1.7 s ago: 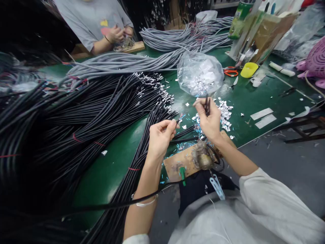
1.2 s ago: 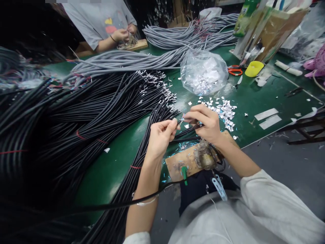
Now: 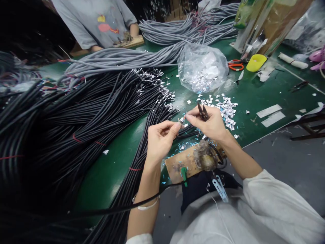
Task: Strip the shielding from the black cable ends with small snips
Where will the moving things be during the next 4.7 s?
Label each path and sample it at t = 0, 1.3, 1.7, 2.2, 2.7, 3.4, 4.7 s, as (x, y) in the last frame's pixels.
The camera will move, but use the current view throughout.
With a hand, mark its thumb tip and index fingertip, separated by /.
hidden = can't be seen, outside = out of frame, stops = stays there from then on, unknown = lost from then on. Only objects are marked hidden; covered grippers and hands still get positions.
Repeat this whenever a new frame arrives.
small black snips: (203, 113) (204, 113) (202, 114) (197, 121) (191, 121) (185, 121) (195, 129)
black cable: hidden hidden hidden hidden hidden (155, 110) (170, 122)
left hand: (182, 124)/(183, 129) (181, 123)/(179, 129) (182, 123)/(180, 128) (183, 121)/(181, 126) (163, 126)/(164, 121) (157, 114)/(156, 108) (170, 116)/(176, 122)
right hand: (186, 116)/(184, 118) (187, 118)/(184, 117) (187, 120)/(184, 120) (187, 120)/(183, 120) (183, 129)/(180, 119) (184, 123)/(179, 116) (184, 123)/(175, 115)

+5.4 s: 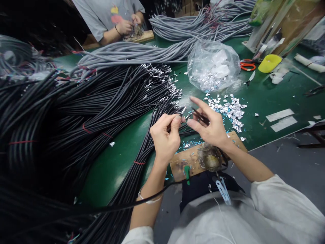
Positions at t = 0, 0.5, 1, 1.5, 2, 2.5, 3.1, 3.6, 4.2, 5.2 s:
small black snips: (201, 117) (202, 121) (201, 121) (208, 112) (210, 122) (207, 112) (215, 111) (206, 119) (209, 109) (204, 114)
black cable: (180, 117) (181, 117) (182, 117) (189, 127) (185, 122) (187, 122) (185, 121) (187, 120) (187, 122) (178, 117)
left hand: (178, 116)/(185, 121) (181, 118)/(183, 116) (181, 117)/(185, 121) (192, 127)/(193, 128) (185, 120)/(186, 134) (194, 123)/(189, 127) (187, 120)/(189, 121) (189, 122)/(189, 123) (189, 124)/(185, 127) (181, 119)/(180, 118)
right hand: (189, 120)/(188, 99) (191, 117)/(183, 114) (191, 119)/(185, 116) (190, 119)/(198, 124) (195, 123)/(190, 120) (193, 119)/(195, 122) (200, 109)/(199, 113) (195, 117)/(193, 117) (195, 111)/(194, 116) (195, 116)/(191, 104)

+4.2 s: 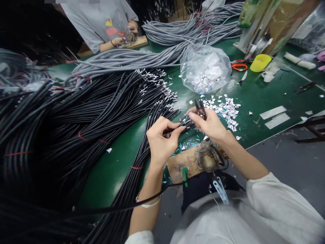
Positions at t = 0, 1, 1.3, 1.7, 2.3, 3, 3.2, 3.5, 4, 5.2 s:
small black snips: (201, 110) (196, 116) (195, 121) (197, 123) (197, 124) (196, 124) (197, 123) (196, 124) (201, 113) (219, 103)
black cable: (181, 125) (172, 120) (170, 121) (173, 122) (173, 124) (173, 124) (174, 122) (174, 122) (181, 123) (177, 126)
left hand: (183, 126)/(179, 129) (174, 122)/(173, 121) (171, 122)/(169, 123) (175, 124)/(173, 126) (171, 124)/(173, 128) (172, 125)/(173, 127) (175, 123)/(174, 123) (171, 121)/(177, 127) (183, 124)/(183, 124) (181, 125)/(178, 126)
right hand: (187, 114)/(187, 118) (187, 118)/(183, 107) (185, 121)/(179, 116) (184, 120)/(177, 120) (183, 122)/(177, 120) (183, 122)/(178, 120) (185, 120)/(180, 118) (185, 122)/(179, 119) (183, 121)/(189, 121) (206, 98)/(202, 105)

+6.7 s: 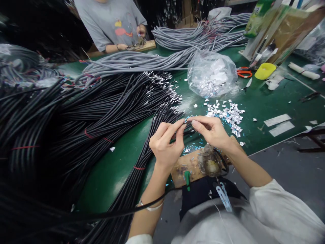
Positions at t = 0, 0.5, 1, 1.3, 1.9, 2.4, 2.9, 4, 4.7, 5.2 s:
small black snips: (204, 125) (204, 128) (208, 119) (203, 117) (203, 124) (202, 126) (211, 119) (204, 127) (205, 118) (215, 114)
black cable: (183, 123) (183, 125) (187, 128) (187, 127) (187, 126) (185, 127) (184, 130) (185, 128) (187, 128) (184, 127)
left hand: (183, 126)/(185, 120) (182, 124)/(185, 129) (191, 130)/(189, 129) (188, 127)/(189, 128) (190, 125)/(188, 138) (186, 125)/(185, 140) (190, 130)/(186, 133) (188, 127)/(185, 142) (189, 129)/(187, 132) (185, 124)/(186, 133)
right hand: (192, 123)/(184, 121) (193, 125)/(185, 121) (190, 126)/(194, 125) (192, 125)/(192, 125) (193, 121)/(195, 125) (194, 124)/(191, 125) (209, 113)/(203, 115) (194, 125)/(191, 125) (190, 129)/(192, 128) (205, 110)/(202, 114)

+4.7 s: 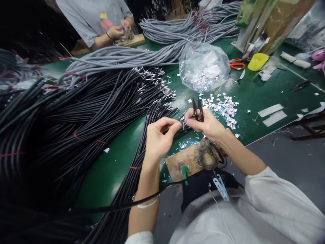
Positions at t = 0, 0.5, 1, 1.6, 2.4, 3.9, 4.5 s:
small black snips: (198, 111) (208, 107) (198, 123) (201, 119) (203, 108) (205, 113) (203, 110)
right hand: (182, 123)/(185, 122) (198, 103)/(195, 108) (190, 118)/(182, 113) (186, 119)/(185, 119) (188, 117)/(188, 118) (186, 115)/(185, 116) (185, 119)/(183, 119)

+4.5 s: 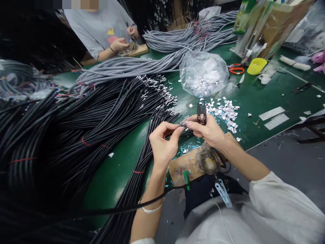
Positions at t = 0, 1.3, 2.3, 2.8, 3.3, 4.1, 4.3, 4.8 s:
small black snips: (202, 115) hidden (201, 113) (201, 120) (204, 121) (199, 120) (200, 121) (205, 122)
black cable: hidden hidden (176, 119) (178, 122) (178, 124) (177, 121) (177, 122) (180, 127)
left hand: (183, 127)/(180, 129) (169, 126)/(167, 121) (175, 121)/(176, 119) (179, 123)/(179, 124) (178, 123)/(182, 130) (177, 123)/(178, 121) (177, 123)/(176, 122) (181, 124)/(181, 140)
right hand: (185, 124)/(183, 124) (181, 116)/(183, 122) (186, 116)/(184, 116) (187, 121)/(183, 120) (189, 121)/(182, 118) (186, 120)/(179, 118) (186, 120)/(180, 118) (192, 124)/(183, 118)

